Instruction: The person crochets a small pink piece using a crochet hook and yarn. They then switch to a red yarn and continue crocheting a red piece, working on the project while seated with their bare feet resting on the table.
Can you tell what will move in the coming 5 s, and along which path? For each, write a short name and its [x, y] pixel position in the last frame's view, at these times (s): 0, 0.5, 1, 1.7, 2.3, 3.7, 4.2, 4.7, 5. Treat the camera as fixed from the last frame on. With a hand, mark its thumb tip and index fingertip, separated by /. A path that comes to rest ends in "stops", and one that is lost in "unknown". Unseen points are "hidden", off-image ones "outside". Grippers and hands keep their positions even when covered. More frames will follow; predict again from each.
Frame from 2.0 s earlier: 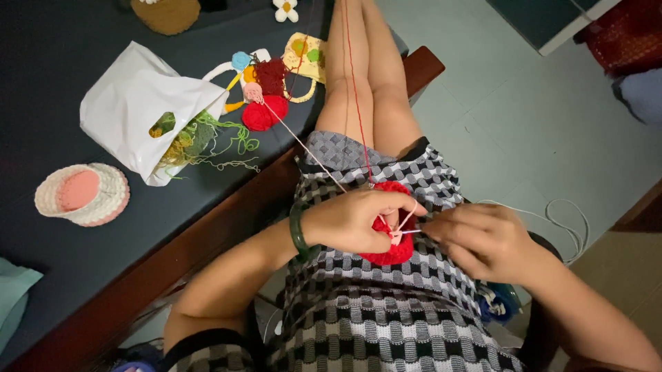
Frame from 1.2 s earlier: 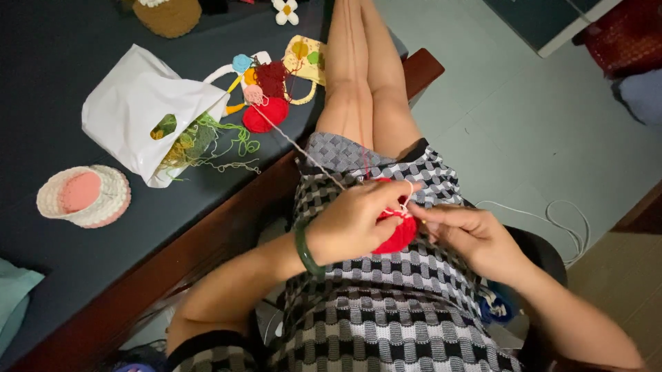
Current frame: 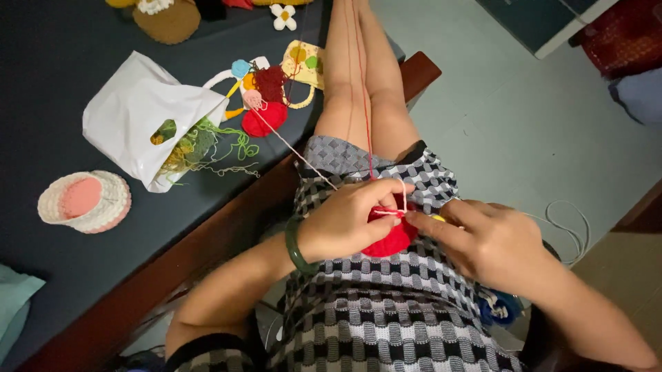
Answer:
red crochet piece with pink edging: [391, 236] [391, 184] [393, 215] [397, 220] [393, 224] [395, 242] [373, 166] [400, 216] [399, 220]
yellow-handled crochet hook: [437, 218] [419, 201] [436, 204] [427, 214] [424, 206] [429, 220] [414, 205] [423, 200] [423, 204]
left hand: [394, 217]/[407, 197] [409, 198]/[408, 168] [398, 207]/[402, 168] [404, 208]/[418, 180] [399, 214]/[403, 166] [402, 221]/[417, 182] [403, 194]/[408, 170] [405, 207]/[401, 162] [403, 210]/[405, 166]
right hand: [440, 230]/[414, 216] [424, 207]/[417, 189] [443, 211]/[415, 199] [432, 219]/[410, 207] [421, 217]/[441, 194] [440, 230]/[415, 213] [417, 206]/[407, 185] [435, 213]/[425, 206] [442, 212]/[428, 207]

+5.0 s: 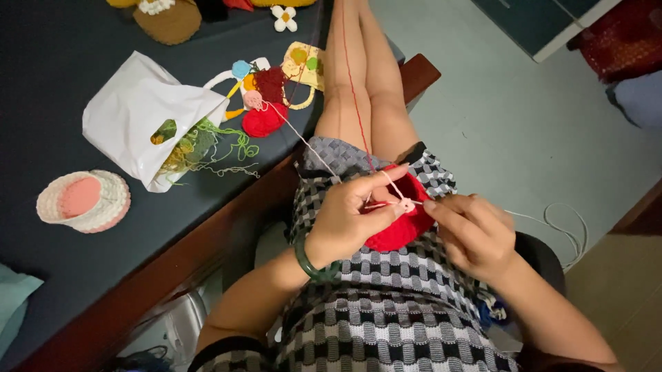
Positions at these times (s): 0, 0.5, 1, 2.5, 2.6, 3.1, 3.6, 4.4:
red crochet piece with pink edging: [399, 221] [383, 253] [383, 261] [393, 227] [392, 230] [391, 239] [396, 238] [390, 220]
yellow-handled crochet hook: [423, 205] [422, 224] [429, 237] [417, 204] [416, 205] [413, 214] [424, 220] [417, 211]
left hand: [403, 211]/[406, 167] [393, 229]/[422, 193] [387, 233]/[423, 217] [400, 213]/[403, 178] [399, 216]/[405, 180] [390, 217]/[407, 187] [397, 221]/[415, 194] [388, 208]/[400, 181]
right hand: [442, 213]/[428, 208] [449, 229]/[430, 226] [441, 238]/[425, 235] [425, 217]/[421, 207] [429, 219]/[421, 208] [432, 224]/[419, 215] [428, 228]/[413, 209] [421, 217]/[410, 192]

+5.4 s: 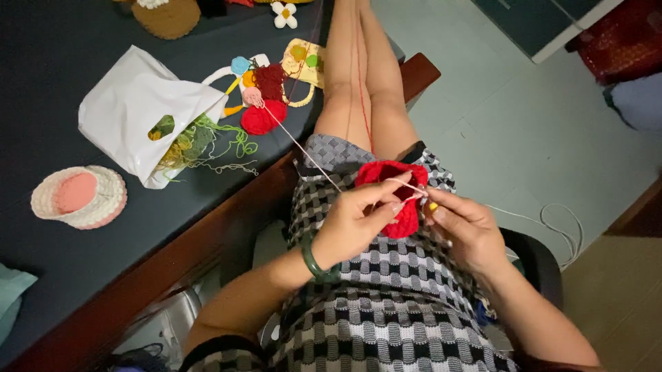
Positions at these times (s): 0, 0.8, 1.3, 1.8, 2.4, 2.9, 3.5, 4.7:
red crochet piece with pink edging: [395, 196] [385, 184] [381, 160] [389, 199] [397, 217] [390, 169] [395, 211] [376, 250]
yellow-handled crochet hook: [431, 206] [436, 220] [418, 205] [416, 191] [431, 217] [424, 204] [424, 200] [417, 221]
left hand: [397, 207]/[406, 176] [395, 205]/[422, 189] [398, 199]/[419, 181] [388, 201]/[398, 164] [393, 203]/[414, 191] [414, 204]/[425, 175] [399, 207]/[409, 173] [386, 225]/[417, 209]
right hand: [435, 217]/[429, 192] [442, 230]/[421, 224] [416, 212]/[412, 206] [427, 206]/[414, 192] [435, 221]/[411, 204] [428, 212]/[412, 192] [420, 209]/[423, 196] [439, 232]/[425, 226]

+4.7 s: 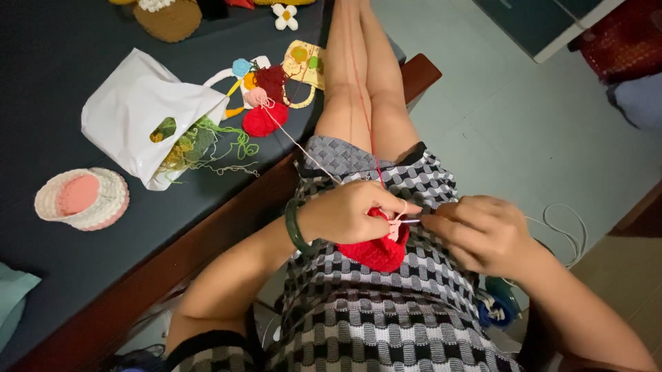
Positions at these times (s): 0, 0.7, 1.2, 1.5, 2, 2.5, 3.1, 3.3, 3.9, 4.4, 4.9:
red crochet piece with pink edging: [376, 249] [394, 230] [391, 214] [382, 239] [387, 176] [389, 229] [399, 228] [389, 181] [392, 230] [386, 235] [384, 238]
yellow-handled crochet hook: [417, 220] [420, 213] [420, 210] [425, 217] [417, 198] [435, 207] [430, 210] [422, 208] [426, 205] [422, 209] [420, 214]
left hand: [386, 224]/[418, 208] [397, 211]/[414, 192] [391, 209]/[411, 172] [389, 218]/[416, 189] [407, 201]/[413, 180] [395, 213]/[407, 191] [410, 208]/[422, 189] [409, 204]/[421, 191] [402, 215]/[409, 174] [394, 224]/[406, 188] [390, 226]/[404, 202]
right hand: [439, 231]/[426, 224] [430, 220]/[410, 208] [425, 218]/[407, 202] [444, 224]/[413, 219] [425, 213]/[414, 205] [433, 215]/[416, 205] [434, 216]/[415, 201] [426, 212]/[412, 198] [434, 211]/[426, 206] [442, 215]/[432, 211] [447, 220]/[431, 216]

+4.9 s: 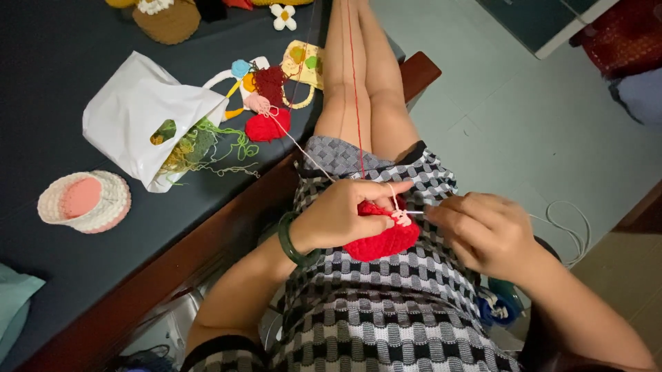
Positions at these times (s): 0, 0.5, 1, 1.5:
red crochet piece with pink edging: [384, 237] [395, 231] [391, 225] [389, 221]
left hand: [390, 225]/[403, 201] [398, 224]/[412, 187] [400, 216]/[412, 182] [398, 210]/[415, 186]
right hand: [446, 218]/[430, 214] [438, 222]/[415, 207] [433, 221]/[409, 203] [448, 225]/[415, 207]

